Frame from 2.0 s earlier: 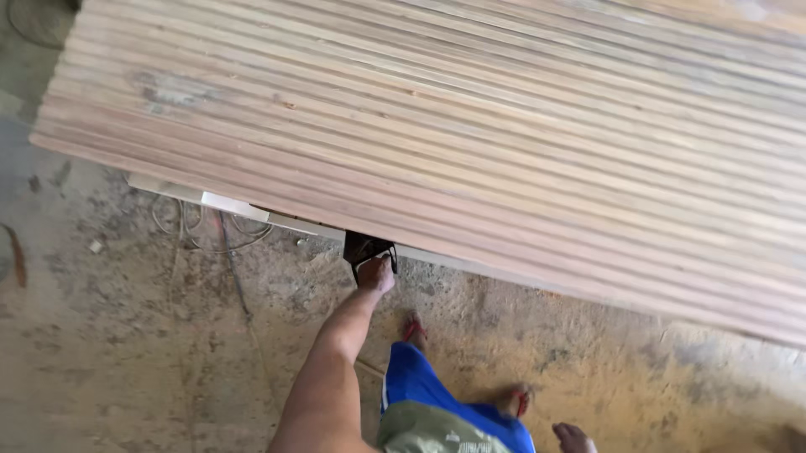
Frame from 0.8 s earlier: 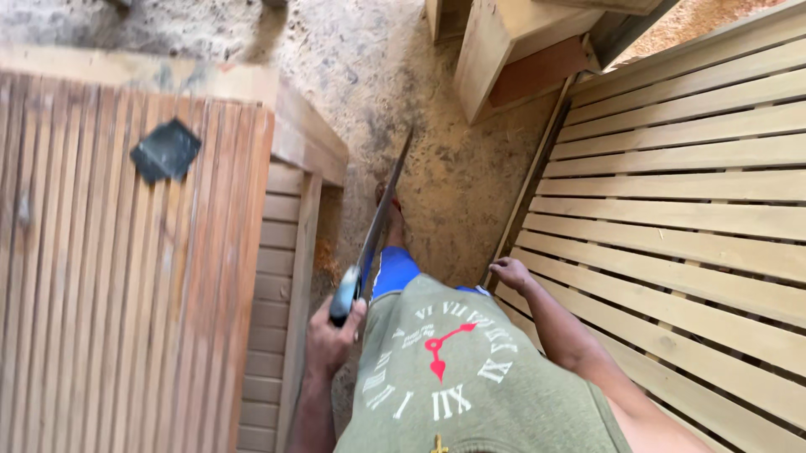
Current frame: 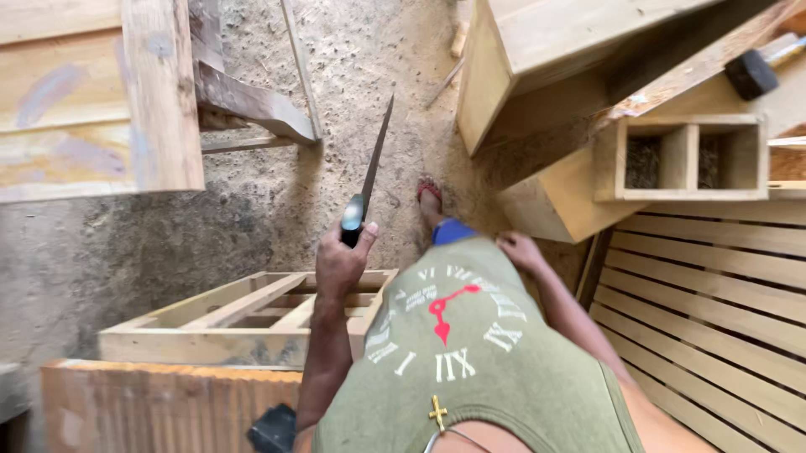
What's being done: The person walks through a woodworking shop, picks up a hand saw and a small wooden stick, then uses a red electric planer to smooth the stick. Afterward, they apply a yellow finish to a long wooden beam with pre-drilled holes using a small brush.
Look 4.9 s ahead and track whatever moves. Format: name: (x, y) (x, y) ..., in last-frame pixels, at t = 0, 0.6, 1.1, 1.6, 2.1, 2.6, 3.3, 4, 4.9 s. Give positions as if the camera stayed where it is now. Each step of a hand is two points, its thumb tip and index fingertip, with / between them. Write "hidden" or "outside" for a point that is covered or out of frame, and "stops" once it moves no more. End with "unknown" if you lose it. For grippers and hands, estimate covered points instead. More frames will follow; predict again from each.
hand saw: (370, 176) outside outside outside outside outside outside outside outside
left hand: (373, 226)/(359, 230) (392, 27)/(378, 30) outside outside outside outside outside outside outside
right hand: (488, 234)/(491, 230) (463, 30)/(470, 11) (498, 8)/(517, 6) outside outside outside outside outside outside

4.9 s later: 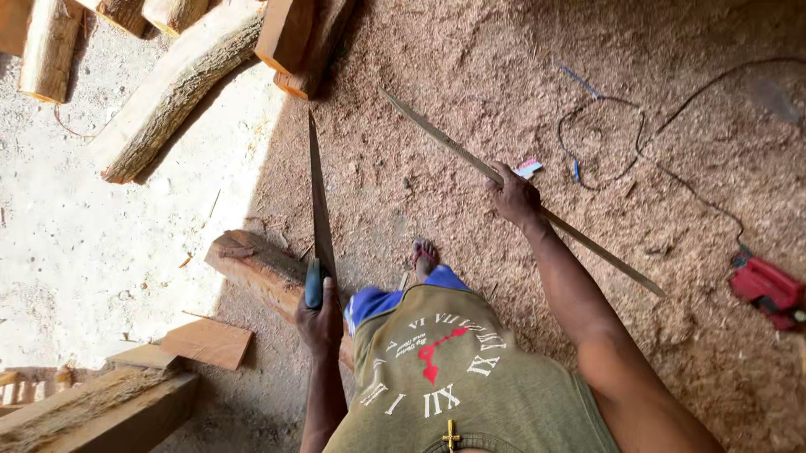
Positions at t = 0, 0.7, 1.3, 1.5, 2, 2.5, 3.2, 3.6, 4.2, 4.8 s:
hand saw: (319, 220) outside outside outside outside outside outside outside outside outside
long thin wooden strip: (523, 195) outside outside outside outside outside outside outside outside outside
left hand: (327, 280)/(328, 290) (344, 12)/(344, 32) outside outside outside outside outside outside outside outside
right hand: (485, 180)/(490, 165) outside outside outside outside outside outside outside outside outside

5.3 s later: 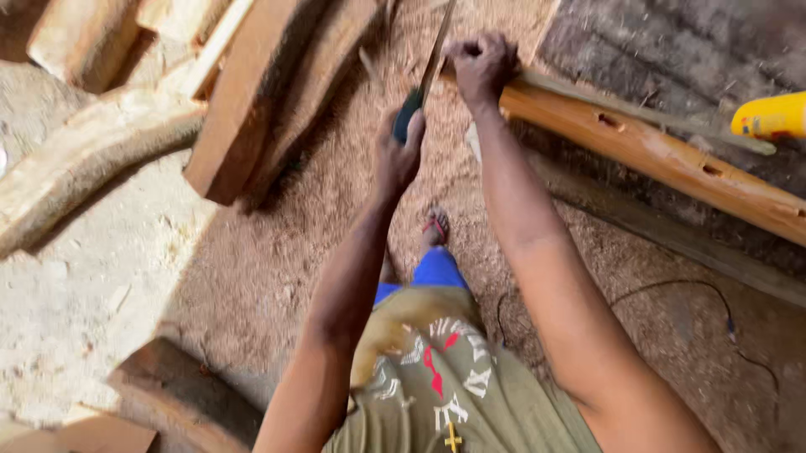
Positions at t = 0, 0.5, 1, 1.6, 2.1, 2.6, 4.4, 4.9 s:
hand saw: (429, 73) (333, 187) (301, 164) (273, 182) (339, 124) (420, 111) (400, 181) (416, 142)
long thin wooden strip: (596, 103) (605, 106) (543, 75) (517, 83) (484, 61) (485, 60) hidden (500, 65)
left hand: (421, 115)/(409, 106) (325, 242)/(319, 241) (294, 242)/(295, 237) (269, 265)/(273, 264) (323, 239)/(311, 206) (399, 202)/(386, 173) (374, 285)/(360, 250) (400, 225)/(386, 196)

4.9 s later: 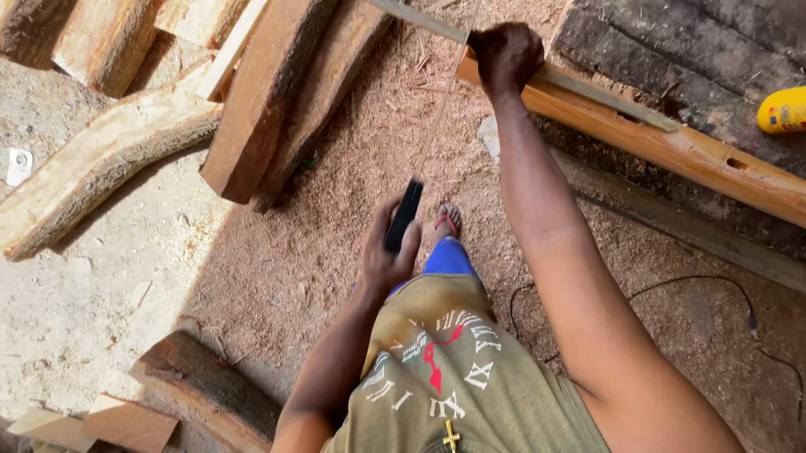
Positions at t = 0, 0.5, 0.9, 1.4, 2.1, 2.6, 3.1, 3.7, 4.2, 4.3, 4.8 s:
hand saw: (432, 138) (432, 124) (441, 121) (446, 102) (439, 111) (362, 149) (333, 134) (291, 166) (319, 176) (316, 162) (236, 199)
long thin wooden strip: (516, 60) (531, 65) (507, 51) (511, 58) (559, 74) (589, 84) hidden hidden hidden hidden hidden
short wooden stick: hidden hidden hidden hidden (392, 54) (392, 54) (392, 54) (392, 54) (374, 63) (381, 64) (325, 140)
left hand: (417, 221)/(403, 193) (414, 194)/(402, 168) (420, 217)/(406, 189) (428, 188)/(415, 162) (435, 170)/(425, 150) (355, 203)/(345, 196) (341, 198)/(331, 196) (298, 251)/(287, 252) (343, 263)/(339, 276) (345, 241)/(345, 258) (281, 196)/(308, 200)
right hand: (455, 3)/(479, 23) outside (464, 6)/(481, 16) (463, 3)/(474, 29) unknown

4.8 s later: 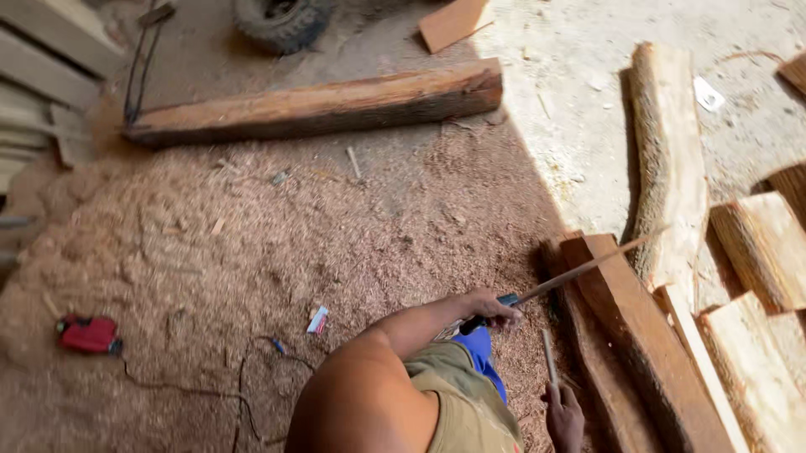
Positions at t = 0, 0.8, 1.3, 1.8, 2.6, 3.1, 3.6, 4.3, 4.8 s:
hand saw: (560, 279) (357, 137) (224, 89) (207, 196) (86, 66) (23, 39) outside stops
short wooden stick: (550, 367) (372, 190) (247, 125) (176, 25) (227, 24) outside outside outside (31, 27)
left hand: (538, 319)/(515, 324) (360, 180)/(366, 189) (219, 119)/(232, 120) (187, 163)/(202, 179) (89, 53)/(105, 68) (34, 14)/(44, 39) outside (85, 8)/(81, 25) (57, 35)/(69, 41)
right hand: (551, 383)/(549, 382) (407, 193)/(412, 197) (270, 129)/(284, 144) (204, 41)/(211, 51) (248, 43)/(255, 47) outside outside outside (54, 28)/(69, 24)

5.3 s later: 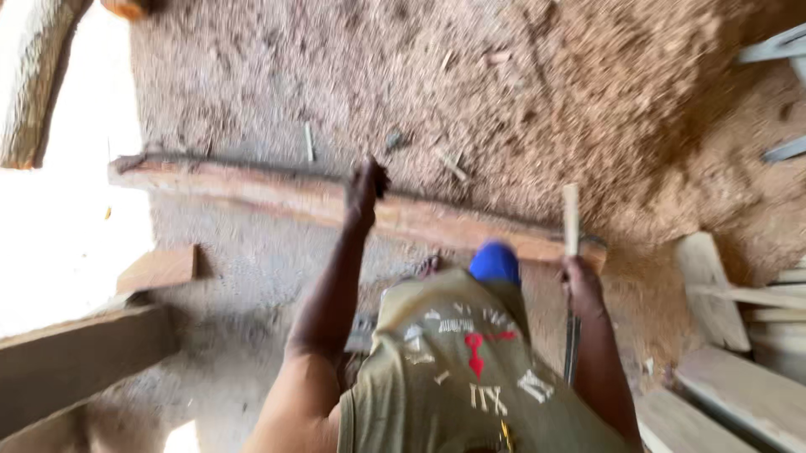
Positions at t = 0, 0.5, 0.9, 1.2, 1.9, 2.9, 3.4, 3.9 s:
short wooden stick: (570, 226) (490, 214) (340, 72) (334, 41) outside (340, 41) (510, 7) outside
left hand: (373, 151)/(386, 168) (330, 170)/(345, 179) (317, 50)/(309, 43) (295, 7)/(305, 17) outside outside outside outside
right hand: (564, 247)/(555, 256) (492, 223)/(489, 239) (368, 94)/(375, 120) (355, 51)/(358, 73) outside (354, 46)/(349, 50) outside/(483, 6) outside

